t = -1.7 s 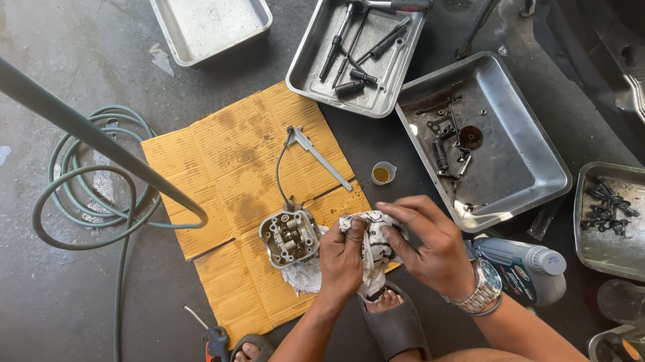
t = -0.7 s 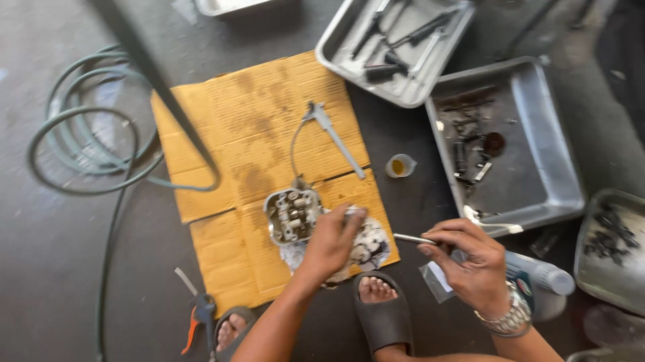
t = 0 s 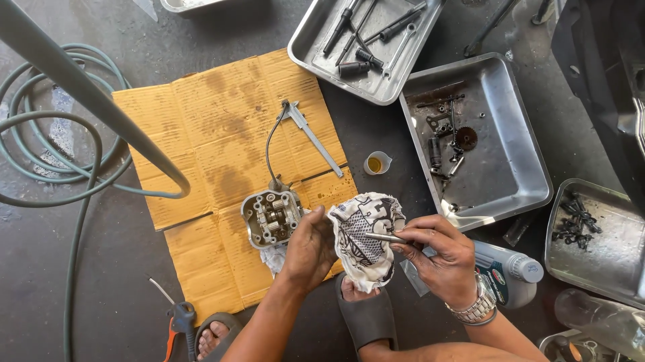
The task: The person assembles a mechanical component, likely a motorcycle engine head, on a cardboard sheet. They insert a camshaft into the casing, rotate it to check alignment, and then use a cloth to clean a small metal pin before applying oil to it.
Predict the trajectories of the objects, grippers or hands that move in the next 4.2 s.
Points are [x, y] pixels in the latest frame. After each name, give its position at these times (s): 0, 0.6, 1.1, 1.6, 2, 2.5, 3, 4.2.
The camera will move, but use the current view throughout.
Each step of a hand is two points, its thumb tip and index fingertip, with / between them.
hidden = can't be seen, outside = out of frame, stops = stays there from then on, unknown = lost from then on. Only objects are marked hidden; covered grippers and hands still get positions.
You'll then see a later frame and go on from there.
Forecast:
white cloth with black print: [365, 241] [363, 270] [351, 265] [354, 269] [359, 273] [356, 271] [354, 263] [357, 270]
small steel pin: [384, 237] [388, 244] [392, 246] [390, 252] [390, 256] [391, 253] [389, 248] [393, 246]
left hand: [322, 208]/[324, 227] [371, 245]/[374, 235] [379, 263]/[374, 231] [382, 261]/[383, 251] [389, 268]/[388, 257] [386, 264]/[385, 253] [382, 257]/[376, 249] [381, 259]/[384, 247]
right hand: [394, 245]/[399, 234] [391, 250]/[393, 238] [402, 251]/[403, 245] [400, 257]/[397, 252] [396, 261]/[394, 254] [397, 258]/[396, 253] [396, 254]/[397, 244] [404, 244]/[394, 238]

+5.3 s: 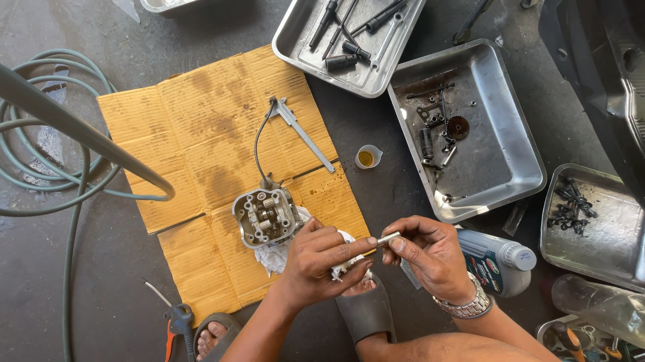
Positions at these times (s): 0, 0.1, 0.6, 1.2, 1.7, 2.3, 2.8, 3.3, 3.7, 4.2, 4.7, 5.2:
white cloth with black print: [346, 263] [342, 263] [340, 262] [336, 247] [326, 236] [321, 233] [315, 232] [309, 230] [306, 230] [306, 229] [291, 274] [261, 293]
small steel pin: [383, 240] [384, 240] [383, 243] [384, 241] [386, 240] [386, 240] [383, 239] [382, 240] [377, 243] [378, 243] [366, 212] [262, 206]
left hand: [369, 257]/[376, 243] [368, 257]/[371, 243] [368, 260]/[372, 245] [368, 262]/[374, 246] [368, 261]/[377, 245] [373, 262]/[381, 245] [374, 260]/[383, 242] [379, 271]/[384, 245] [380, 273]/[383, 248] [380, 278]/[381, 249] [352, 259]/[341, 258] [299, 261]/[292, 270]
right hand: [393, 241]/[385, 234] [394, 245]/[389, 235] [393, 251]/[388, 239] [394, 244]/[387, 234] [395, 238]/[387, 235] [390, 239]/[384, 238] [393, 234]/[388, 236] [392, 228]/[392, 238] [389, 227]/[393, 239] [386, 225]/[394, 243] [380, 204]/[377, 208] [271, 208]/[270, 199]

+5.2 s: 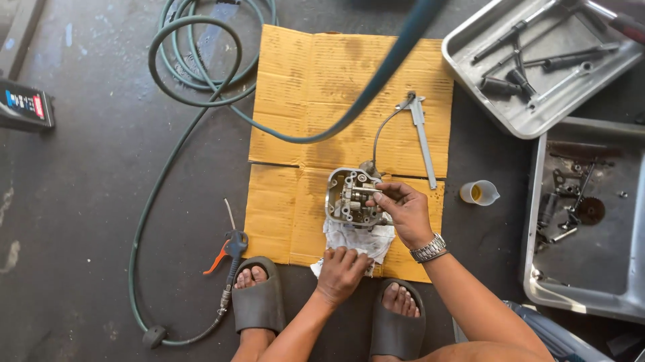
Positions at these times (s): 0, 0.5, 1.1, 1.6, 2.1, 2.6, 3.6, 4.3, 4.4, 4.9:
white cloth with black print: [328, 266] [353, 261] [367, 264] stops
small steel pin: [367, 190] [364, 189] [380, 220] [383, 243] [391, 250] [388, 249] hidden hidden hidden hidden
left hand: [371, 256]/[362, 261] [339, 255]/[341, 251] [387, 238]/[381, 231] [397, 257]/[381, 223] [407, 266]/[388, 232] [385, 253]/[388, 241] [370, 240]/[371, 236] [234, 251]/[240, 252] unknown
right hand: [375, 196]/[377, 188] [372, 195]/[374, 186] [382, 209]/[378, 195] [383, 237]/[379, 229] [392, 242]/[389, 241] [397, 254]/[392, 246] [435, 252]/[436, 235] [450, 201]/[474, 198] [451, 203]/[474, 195] [558, 252]/[563, 242]

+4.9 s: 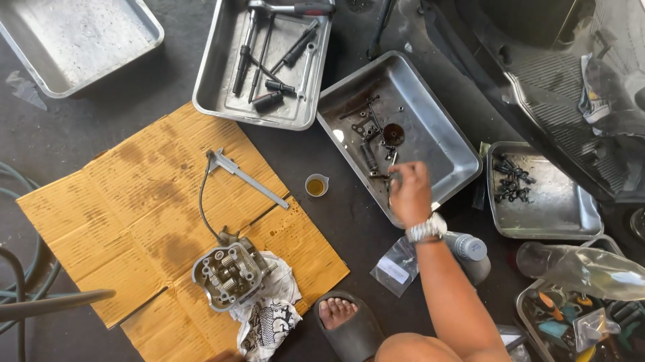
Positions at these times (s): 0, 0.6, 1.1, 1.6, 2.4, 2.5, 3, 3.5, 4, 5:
metal rocker arm: [380, 177] [380, 178] [381, 178] [321, 238] [307, 268] [309, 276] [253, 344] outside [201, 356] outside
metal rocker arm: [389, 155] [389, 155] [389, 155] [389, 155] hidden hidden hidden [292, 266] [260, 313] [247, 321]
left hand: [257, 350]/[255, 353] [258, 338]/[257, 332] [280, 339]/[268, 335] [330, 250]/[317, 230] [313, 273]/[309, 261] [313, 283]/[310, 274] [252, 356]/[252, 341] outside outside/[198, 353] outside
right hand: [392, 185]/[388, 176] [382, 186]/[384, 177] [390, 184]/[389, 183] [333, 243]/[333, 239] [372, 133]/[382, 145] [368, 133]/[385, 137] [374, 120]/[402, 122] [305, 267]/[319, 254] [279, 313]/[283, 301] outside

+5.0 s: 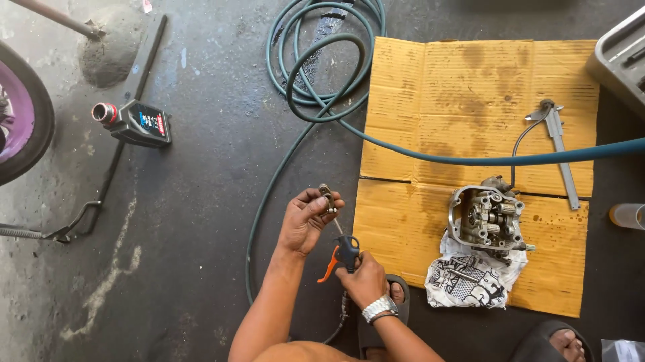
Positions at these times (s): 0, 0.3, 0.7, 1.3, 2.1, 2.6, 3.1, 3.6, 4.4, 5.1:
metal rocker arm: [328, 199] [310, 182] [304, 179] [300, 170] [299, 170] [298, 169] [289, 168] [286, 165] [516, 220] [635, 217]
air blow gun with orange trigger: [347, 253] [369, 259] [356, 262] [345, 243] [346, 241] [341, 239] [339, 241] [323, 247] [376, 230] [376, 230]
left hand: [325, 199]/[324, 195] [310, 186]/[304, 180] [302, 179]/[299, 166] [300, 171]/[297, 160] [304, 175]/[298, 160] [304, 175]/[300, 160] [289, 168]/[287, 158] [289, 173]/[287, 161] [521, 242]/[515, 231] [633, 227]/[629, 210]
right hand: [343, 269]/[354, 265] [363, 275]/[350, 258] [344, 268]/[338, 255] [333, 251]/[339, 254] [333, 250]/[341, 258] [332, 246]/[338, 252] [328, 250]/[336, 259] [321, 259]/[322, 252] [643, 244]/outside [636, 232]/[642, 207]

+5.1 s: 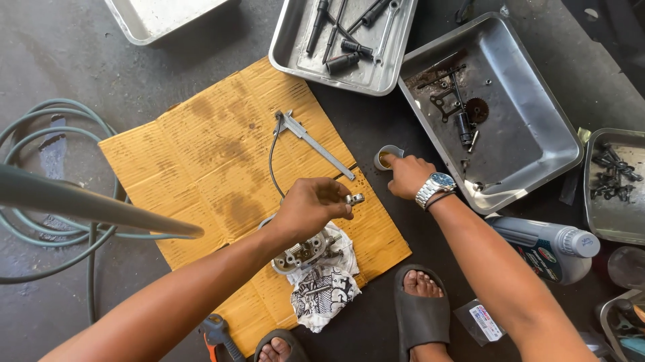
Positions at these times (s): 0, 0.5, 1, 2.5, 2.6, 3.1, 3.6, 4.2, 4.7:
metal rocker arm: [353, 199] [392, 163] [406, 163] [389, 162] [389, 161] [396, 159] [407, 160] [402, 158] [401, 159]
left hand: [353, 211]/[350, 194] [392, 173]/[389, 160] [405, 163]/[401, 162] [384, 168]/[383, 162] [383, 167]/[383, 160] [391, 171]/[390, 156] [395, 166]/[406, 150] [390, 164]/[397, 148] [400, 174]/[393, 154]
right hand: [393, 182]/[389, 158] [421, 181]/[413, 153] [427, 191]/[416, 159] [406, 178]/[398, 156] [407, 179]/[399, 157] [428, 185]/[416, 155] [431, 188]/[419, 160] [431, 183]/[424, 157] [421, 177]/[415, 154]

